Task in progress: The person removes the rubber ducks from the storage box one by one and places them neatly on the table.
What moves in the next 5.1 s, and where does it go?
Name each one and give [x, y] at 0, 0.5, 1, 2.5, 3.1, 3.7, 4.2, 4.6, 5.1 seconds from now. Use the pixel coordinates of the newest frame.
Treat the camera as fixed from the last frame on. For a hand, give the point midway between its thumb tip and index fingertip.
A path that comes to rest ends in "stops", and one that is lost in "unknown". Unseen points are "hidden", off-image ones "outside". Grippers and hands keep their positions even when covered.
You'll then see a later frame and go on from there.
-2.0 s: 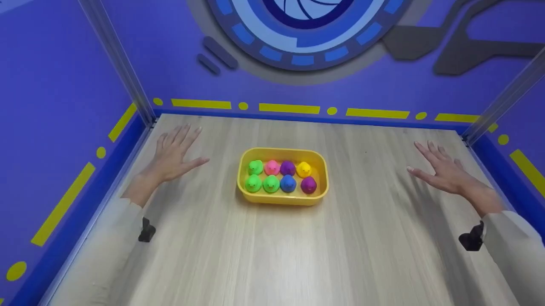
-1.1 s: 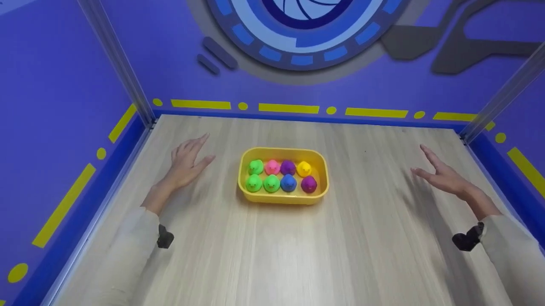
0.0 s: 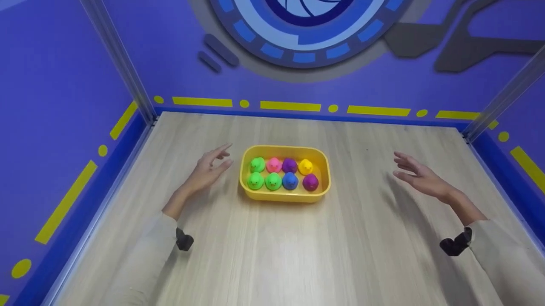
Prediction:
magenta-purple rubber duck: [310, 182] [310, 182] [310, 182] [310, 182] [310, 182] [309, 182] [308, 181] [310, 175] [314, 170]
left hand: [234, 156] [242, 165] [246, 168] stops
right hand: [397, 166] [382, 172] [372, 180] [332, 174] [314, 180] [309, 188] [308, 186] [309, 181] [313, 175]

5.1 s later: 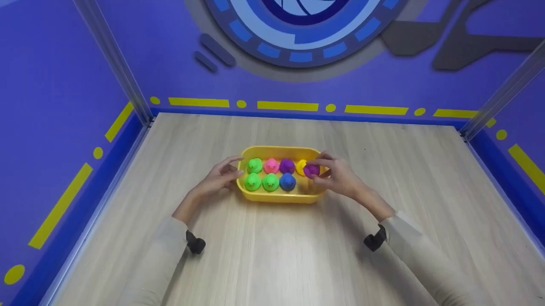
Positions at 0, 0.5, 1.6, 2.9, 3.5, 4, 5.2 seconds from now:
magenta-purple rubber duck: [312, 171] [318, 168] [337, 164] [345, 172] stops
right hand: [311, 175] [318, 173] [336, 167] [344, 176] [339, 178] [342, 179] [364, 167]

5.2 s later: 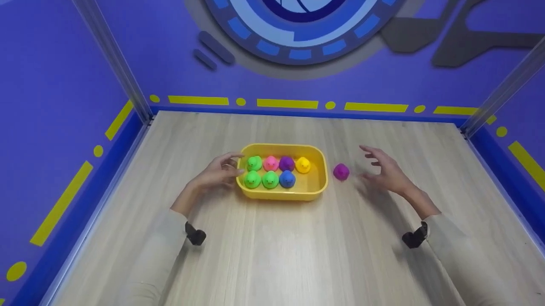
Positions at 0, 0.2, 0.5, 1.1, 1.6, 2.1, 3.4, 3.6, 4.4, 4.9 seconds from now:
yellow rubber duck: [302, 165] [302, 165] [302, 165] [302, 165] [302, 165] [302, 165] [302, 163] [303, 164] [321, 157] [330, 160]
right hand: [364, 164] [363, 160] [355, 159] [340, 159] [319, 161] [308, 163] [306, 170] [306, 170] [325, 160] [334, 164]

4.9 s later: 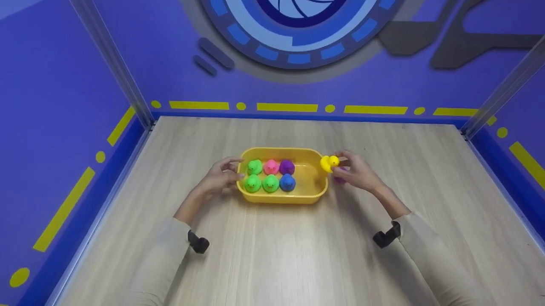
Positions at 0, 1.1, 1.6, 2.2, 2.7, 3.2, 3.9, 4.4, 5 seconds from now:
yellow rubber duck: [330, 163] [352, 162] [360, 165] [360, 173] stops
right hand: [333, 167] [353, 166] [361, 169] [364, 177] [361, 181] [360, 180] [368, 180] [378, 173] [363, 165]

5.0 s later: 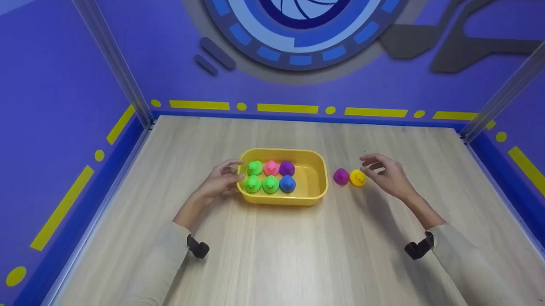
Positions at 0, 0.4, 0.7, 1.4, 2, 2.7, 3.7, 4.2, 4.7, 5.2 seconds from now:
blue rubber duck: [288, 184] [288, 184] [288, 184] [288, 184] [288, 184] [287, 185] [293, 178] [301, 177] [310, 172] [326, 166]
right hand: [363, 168] [350, 166] [337, 164] [305, 173] [291, 186] [290, 190] [296, 183] [303, 182] [312, 179] [327, 171]

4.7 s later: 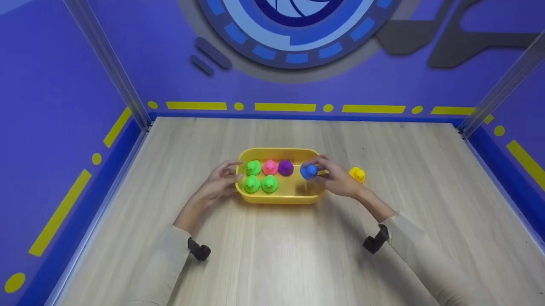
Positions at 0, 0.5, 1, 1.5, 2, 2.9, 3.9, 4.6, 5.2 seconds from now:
blue rubber duck: [309, 171] [325, 164] [339, 160] [352, 160] [361, 154] [380, 163] [383, 172] [375, 177] [373, 177]
right hand: [311, 177] [326, 169] [341, 166] [353, 164] [362, 160] [382, 167] [385, 175] [377, 180] [380, 181]

